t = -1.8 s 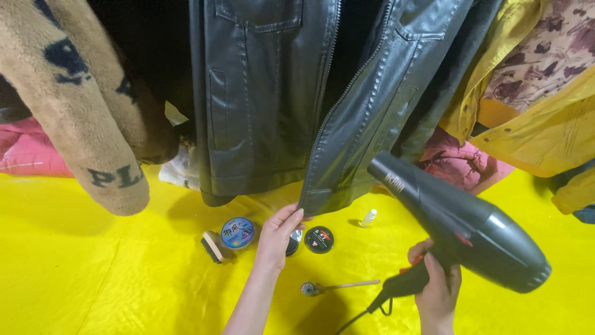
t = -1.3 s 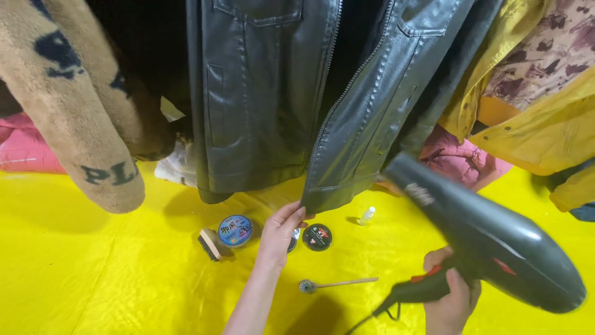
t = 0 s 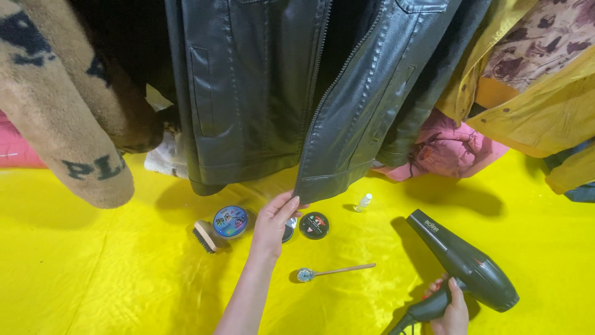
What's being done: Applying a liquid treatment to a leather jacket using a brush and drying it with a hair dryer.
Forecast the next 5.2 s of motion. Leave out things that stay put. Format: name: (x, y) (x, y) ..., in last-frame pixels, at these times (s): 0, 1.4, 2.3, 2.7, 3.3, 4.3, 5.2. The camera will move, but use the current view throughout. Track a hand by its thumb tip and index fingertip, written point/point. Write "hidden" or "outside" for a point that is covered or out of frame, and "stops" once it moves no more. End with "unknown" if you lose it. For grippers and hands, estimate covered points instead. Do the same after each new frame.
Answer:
wooden-handled brush with round blue-white head: (333, 272) (333, 272) (348, 252) (335, 248) (315, 243) (365, 172) (384, 165)
black leather jacket: (338, 91) (337, 90) (328, 90) (327, 95) (325, 95) (336, 88) (332, 82)
left hand: (296, 202)/(300, 193) (297, 201)/(302, 191) (287, 194)/(290, 187) (284, 192)/(289, 183) (285, 194)/(289, 185) (292, 198)/(298, 191) (287, 201)/(292, 191)
right hand: (453, 280)/(446, 276) (443, 279)/(431, 277) (363, 267)/(365, 260) (350, 265)/(349, 256) (331, 255)/(329, 248) (386, 196)/(382, 190) (387, 202)/(386, 186)

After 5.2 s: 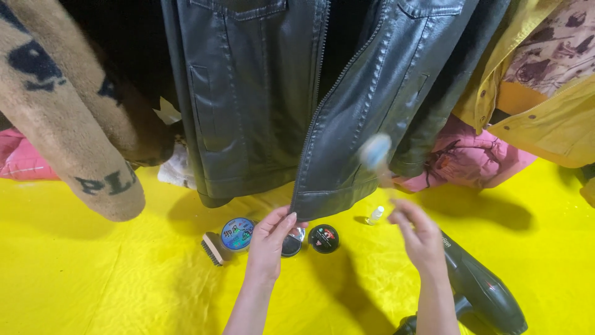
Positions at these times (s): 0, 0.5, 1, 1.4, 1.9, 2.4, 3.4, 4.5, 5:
wooden-handled brush with round blue-white head: (389, 186) (357, 211) (386, 190) (382, 194) (351, 222) (338, 225) (325, 225) (388, 117) (396, 155)
right hand: (396, 221)/(396, 204) (372, 229)/(371, 219) (387, 220)/(384, 211) (385, 226)/(383, 214) (365, 237)/(361, 225) (345, 245)/(342, 243) (334, 252)/(330, 243) (404, 153)/(407, 138) (407, 184)/(407, 171)

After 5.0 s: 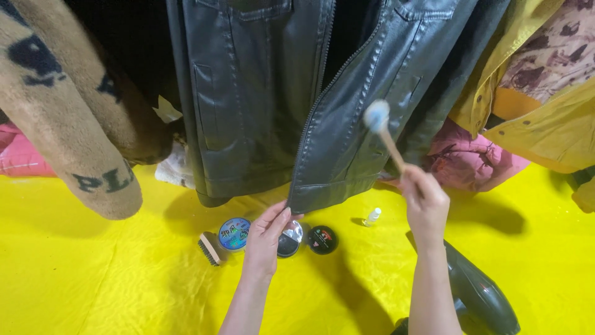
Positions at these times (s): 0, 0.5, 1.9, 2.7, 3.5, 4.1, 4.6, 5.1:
wooden-handled brush with round blue-white head: (394, 153) (395, 159) (357, 181) (378, 135) (361, 180) (346, 210) (373, 176) (380, 175)
right hand: (404, 182)/(404, 169) (407, 178)/(407, 167) (381, 196)/(375, 188) (402, 164)/(396, 148) (390, 200)/(382, 185) (361, 220)/(357, 212) (378, 198)/(372, 191) (379, 200)/(373, 193)

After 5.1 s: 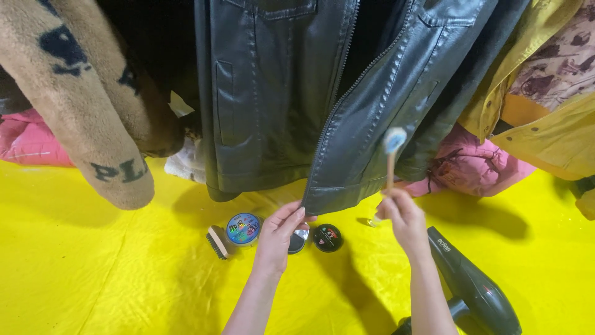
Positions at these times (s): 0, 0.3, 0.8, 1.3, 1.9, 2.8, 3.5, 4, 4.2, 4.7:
wooden-handled brush with round blue-white head: (390, 175) (379, 193) (336, 216) (332, 222) (386, 191) (408, 134) (361, 216) (371, 196) (408, 146) (364, 180)
left hand: (299, 212)/(308, 203) (298, 211)/(305, 202) (312, 208)/(308, 192) (306, 194)/(314, 179) (298, 195)/(302, 184) stops
right hand: (389, 200)/(382, 193) (376, 219)/(370, 214) (341, 244)/(335, 235) (345, 244)/(334, 239) (388, 225)/(383, 213) (422, 158)/(420, 147) (378, 224)/(373, 216) (384, 207)/(381, 197) (418, 167)/(416, 158) (384, 192)/(379, 188)

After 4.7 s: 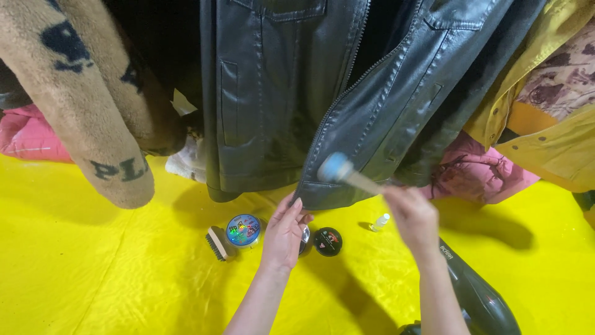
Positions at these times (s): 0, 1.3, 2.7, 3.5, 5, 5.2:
wooden-handled brush with round blue-white head: (368, 185) (404, 141) (360, 287) stops
small clear spray bottle: (380, 222) (380, 222) (381, 220) (358, 208) (388, 218) (388, 218)
left hand: (297, 201)/(301, 190) (315, 216)/(320, 204) (298, 207)/(301, 195) (302, 213)/(306, 201) (299, 211)/(302, 199) (298, 212)/(301, 200)
right hand: (388, 197)/(383, 193) (426, 169)/(427, 158) (381, 220)/(383, 205) (355, 213)/(350, 193) (388, 246)/(402, 231) (372, 302)/(374, 293)

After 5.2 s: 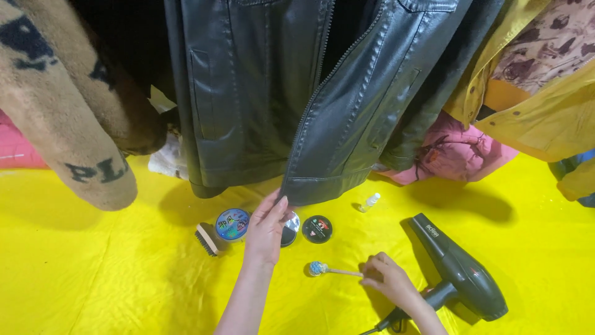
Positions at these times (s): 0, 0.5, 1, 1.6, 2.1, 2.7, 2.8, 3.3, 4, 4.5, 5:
wooden-handled brush with round blue-white head: (346, 273) (334, 210) (376, 172) (391, 120) (364, 138) (374, 134) (346, 163) (358, 174) (357, 191) (383, 187) (393, 188)
black leather jacket: (333, 91) (334, 91) (333, 89) (334, 88) (336, 90) (335, 87) (333, 88) (330, 90) (329, 91) (337, 94) (360, 98)
left hand: (282, 202)/(285, 189) (289, 205)/(291, 193) (286, 200)/(289, 188) (290, 201)/(293, 191) (291, 200)/(294, 192) (295, 202)/(293, 190) (296, 202)/(293, 190) (288, 197)/(286, 186) (281, 194)/(280, 182) (309, 207)/(302, 196) (336, 166)/(328, 149)
right hand: (362, 285)/(364, 276) (356, 223)/(353, 212) (387, 197)/(384, 188) (399, 147)/(397, 140) (386, 165)/(374, 148) (394, 165)/(387, 149) (374, 186)/(364, 172) (380, 189)/(374, 179) (368, 205)/(362, 196) (363, 213)/(359, 208) (374, 212)/(371, 202)

